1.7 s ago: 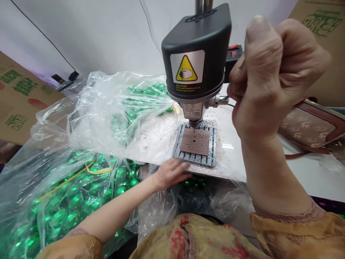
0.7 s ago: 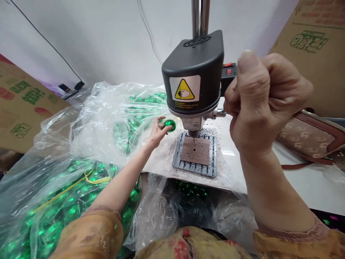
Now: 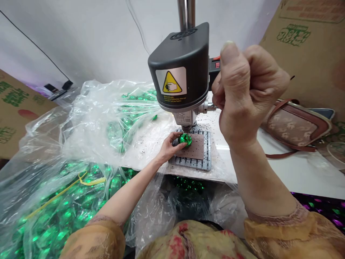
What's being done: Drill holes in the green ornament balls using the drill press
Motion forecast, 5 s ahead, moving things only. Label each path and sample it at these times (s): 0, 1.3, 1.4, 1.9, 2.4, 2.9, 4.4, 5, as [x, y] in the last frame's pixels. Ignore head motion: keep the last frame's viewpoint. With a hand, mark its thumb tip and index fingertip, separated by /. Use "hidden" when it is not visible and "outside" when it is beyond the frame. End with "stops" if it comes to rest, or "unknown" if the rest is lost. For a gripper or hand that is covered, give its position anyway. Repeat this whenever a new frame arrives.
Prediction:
drill press feed lever: [216, 106] [212, 114] [212, 114] [211, 118] [211, 111] [209, 108] [210, 107] [211, 111]
green ornament ball: [185, 140] [185, 143] [184, 143] [183, 145] [192, 191] hidden hidden hidden
green ornament ball: [155, 117] [155, 117] [155, 117] [155, 117] [155, 117] hidden [190, 143] [184, 143]
left hand: [187, 143]/[182, 134] [193, 148]/[188, 136] [193, 148]/[188, 136] [194, 148]/[188, 136] [194, 199]/[198, 192] [158, 124]/[161, 119] [195, 149]/[190, 136] [195, 147]/[189, 137]
right hand: [225, 47]/[232, 97] [210, 131]/[226, 147] [210, 132]/[225, 147] [207, 137]/[226, 153] [223, 63]/[234, 108] [221, 69]/[234, 112] [220, 79]/[230, 116] [213, 117]/[229, 140]

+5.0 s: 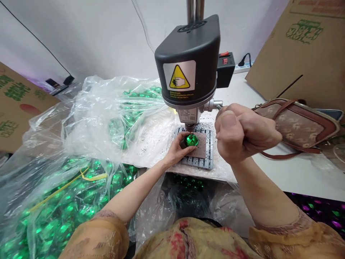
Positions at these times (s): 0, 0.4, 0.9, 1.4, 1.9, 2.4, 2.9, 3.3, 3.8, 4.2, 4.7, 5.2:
green ornament ball: [192, 140] [191, 141] [191, 141] [190, 142] [191, 142] [181, 146] [156, 156] [161, 159] [181, 181] hidden hidden hidden
green ornament ball: hidden hidden hidden hidden hidden hidden hidden hidden hidden hidden [142, 117] [174, 132]
left hand: [198, 146]/[191, 135] [197, 146]/[191, 135] [197, 147]/[191, 134] [197, 146]/[191, 134] [197, 146]/[191, 134] [189, 147]/[177, 139] [177, 150]/[163, 146] [180, 154]/[169, 146] [189, 189]/[192, 180] [158, 137]/[163, 136] [150, 119]/[146, 118] [173, 128]/[172, 125]
right hand: [222, 114]/[236, 138] [216, 129]/[232, 144] [229, 68]/[239, 111] [216, 125]/[234, 146] [212, 139]/[229, 155] [234, 37]/[241, 87] [243, 36]/[241, 92] [239, 38]/[243, 89] [243, 45]/[242, 101] [242, 46]/[238, 100] [242, 40]/[238, 98] [236, 50]/[246, 100]

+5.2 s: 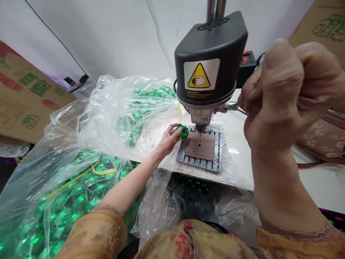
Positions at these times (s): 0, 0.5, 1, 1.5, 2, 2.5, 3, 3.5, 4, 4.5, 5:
green ornament ball: [182, 132] [195, 137] [199, 138] [201, 141] [201, 141] [202, 142] [201, 141] [199, 187] hidden hidden hidden
green ornament ball: hidden hidden hidden hidden hidden hidden hidden hidden [142, 121] [155, 123] [172, 127]
left hand: [182, 128]/[180, 125] [198, 138]/[191, 129] [201, 142]/[196, 131] [204, 149]/[199, 136] [205, 149]/[199, 137] [205, 149]/[199, 136] [205, 148]/[198, 135] [196, 197]/[205, 192] [145, 128]/[148, 123] [157, 128]/[158, 120] [167, 121]/[170, 119]
right hand: [269, 47]/[274, 100] [270, 56]/[272, 109] [269, 55]/[271, 107] [269, 59]/[267, 109] [249, 112]/[250, 142] [230, 132]/[249, 151] [245, 98]/[258, 132] [266, 53]/[274, 103] [268, 57]/[268, 108] [266, 65]/[269, 113] [263, 71]/[266, 117]

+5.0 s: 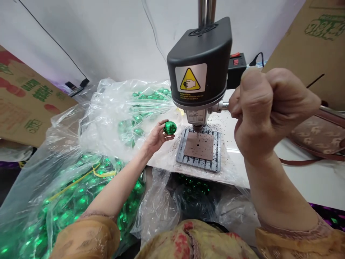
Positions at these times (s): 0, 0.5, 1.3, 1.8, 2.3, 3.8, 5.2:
green ornament ball: [170, 128] [188, 139] [196, 141] [199, 142] [199, 142] [198, 191] hidden
left hand: [165, 122]/[168, 120] [192, 145]/[191, 132] [201, 146]/[195, 133] [205, 147]/[197, 136] [205, 148]/[197, 136] [194, 195]/[202, 191] [182, 135]/[182, 129]
right hand: [244, 74]/[253, 116] [245, 78]/[250, 119] [248, 76]/[250, 115] [240, 96]/[248, 133] [228, 122]/[245, 144] [251, 61]/[254, 109] [247, 78]/[251, 119]

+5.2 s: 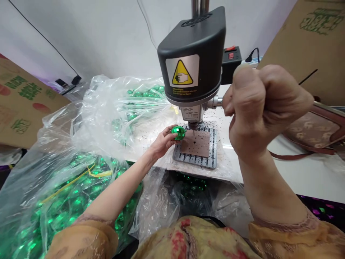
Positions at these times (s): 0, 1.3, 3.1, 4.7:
drill press feed lever: [223, 101] [231, 98] [221, 104] [220, 100]
green ornament ball: [178, 133] [196, 138] [196, 139] hidden
left hand: [178, 133]/[178, 126] [201, 143]/[196, 131] [200, 143]/[193, 133] [150, 117]/[147, 118]

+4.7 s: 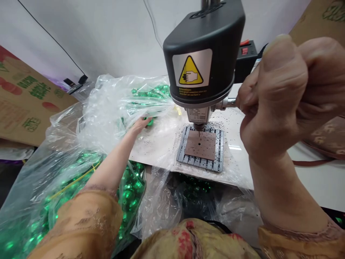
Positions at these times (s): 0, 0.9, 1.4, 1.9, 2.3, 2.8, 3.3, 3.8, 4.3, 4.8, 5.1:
drill press feed lever: [236, 102] [243, 102] [244, 102] [243, 102] [242, 105] [237, 108] [235, 113] [243, 108] [240, 109] [241, 101] [240, 102]
green ornament ball: [148, 122] [193, 136] [198, 137] [200, 140] [201, 141] [200, 140] [200, 141] [199, 160] hidden hidden hidden
green ornament ball: hidden [173, 119] [173, 119] [173, 119] [173, 119] [173, 119] [173, 119] [173, 119] [173, 119] [163, 115] [182, 128]
left hand: [154, 116]/[151, 118] [194, 141]/[193, 129] [199, 142]/[195, 129] [204, 147]/[198, 133] [204, 147]/[198, 134] [204, 147]/[198, 135] [205, 148]/[198, 134] [206, 169]/[201, 154] [183, 164]/[189, 167] [168, 115]/[167, 112] [178, 123]/[180, 118]

